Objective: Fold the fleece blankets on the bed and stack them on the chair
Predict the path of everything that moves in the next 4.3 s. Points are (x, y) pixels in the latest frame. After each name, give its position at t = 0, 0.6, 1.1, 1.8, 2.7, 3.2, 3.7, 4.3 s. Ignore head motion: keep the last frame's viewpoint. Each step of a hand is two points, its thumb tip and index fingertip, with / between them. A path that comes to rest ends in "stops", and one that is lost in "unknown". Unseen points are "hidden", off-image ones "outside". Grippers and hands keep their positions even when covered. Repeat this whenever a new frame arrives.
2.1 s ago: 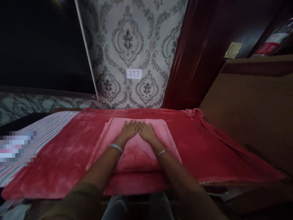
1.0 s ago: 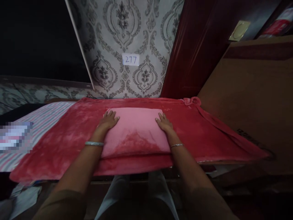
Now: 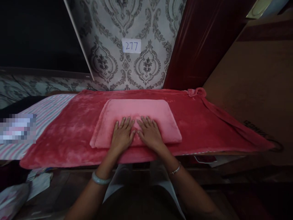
left hand: (132, 130)/(132, 120) (110, 132)/(106, 123) (105, 134)/(103, 127) (131, 107)/(130, 100) (121, 104)/(119, 102) (113, 106)/(110, 103) (125, 119)/(123, 112) (125, 119)/(123, 111)
right hand: (139, 130)/(138, 120) (165, 130)/(166, 121) (135, 111)/(136, 101) (137, 109)/(137, 103) (150, 103)/(152, 103) (151, 103)/(153, 103) (151, 103)/(153, 102) (137, 115)/(138, 108)

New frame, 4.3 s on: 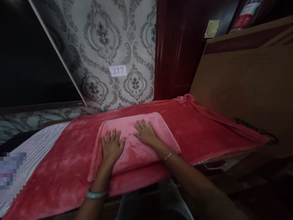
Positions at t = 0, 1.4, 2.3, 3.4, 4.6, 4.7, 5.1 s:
left hand: (123, 140)/(119, 132) (125, 148)/(123, 138) (120, 150)/(123, 140) (119, 151)/(121, 140) (109, 131)/(107, 126) (106, 132)/(104, 128) (129, 145)/(127, 134)
right hand: (134, 133)/(134, 126) (146, 141)/(144, 133) (167, 139)/(166, 131) (149, 125)/(150, 117) (141, 123)/(143, 118) (141, 122)/(143, 118) (136, 132)/(135, 125)

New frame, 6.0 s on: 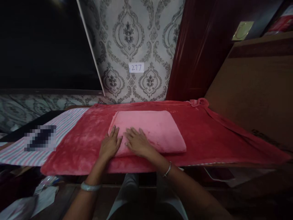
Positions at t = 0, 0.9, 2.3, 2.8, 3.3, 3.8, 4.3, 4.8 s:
left hand: (121, 137)/(118, 128) (120, 137)/(117, 129) (125, 114)/(123, 113) (122, 113)/(122, 113) (121, 115)/(121, 113) (143, 139)/(141, 129) (118, 138)/(116, 130) (117, 139)/(115, 131)
right hand: (128, 141)/(126, 131) (151, 123)/(152, 115) (143, 120)/(144, 114) (165, 115)/(165, 114) (166, 115)/(166, 114) (148, 135)/(147, 127) (169, 136)/(170, 129) (130, 143)/(131, 132)

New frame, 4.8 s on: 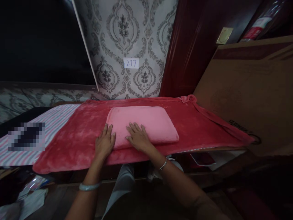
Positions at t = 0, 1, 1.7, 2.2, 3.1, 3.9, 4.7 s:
left hand: (114, 133)/(111, 126) (108, 135)/(108, 129) (136, 117)/(137, 113) (115, 110)/(114, 110) (127, 111)/(125, 109) (114, 118)/(111, 114) (122, 132)/(119, 124)
right hand: (128, 136)/(128, 126) (170, 131)/(169, 125) (136, 133)/(131, 125) (135, 132)/(131, 126) (141, 111)/(141, 109) (151, 109)/(151, 108) (157, 125)/(158, 119)

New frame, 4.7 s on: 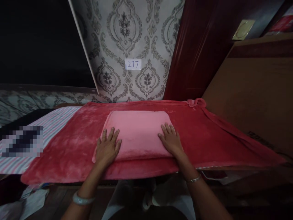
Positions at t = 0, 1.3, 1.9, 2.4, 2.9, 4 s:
left hand: (119, 140)/(117, 131) (124, 115)/(121, 113) (122, 136)/(122, 127) (107, 136)/(102, 131) (107, 141)/(106, 131) (103, 143)/(101, 134)
right hand: (159, 133)/(161, 125) (138, 143)/(136, 133) (153, 138)/(152, 129) (174, 138)/(175, 132) (172, 141)/(176, 130) unknown

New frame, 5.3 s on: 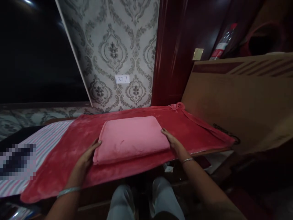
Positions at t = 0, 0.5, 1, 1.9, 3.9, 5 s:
folded pink fleece blanket: (131, 139) (127, 134) (199, 128) hidden hidden hidden
right hand: (161, 130)/(160, 128) (163, 124)/(159, 115) outside unknown

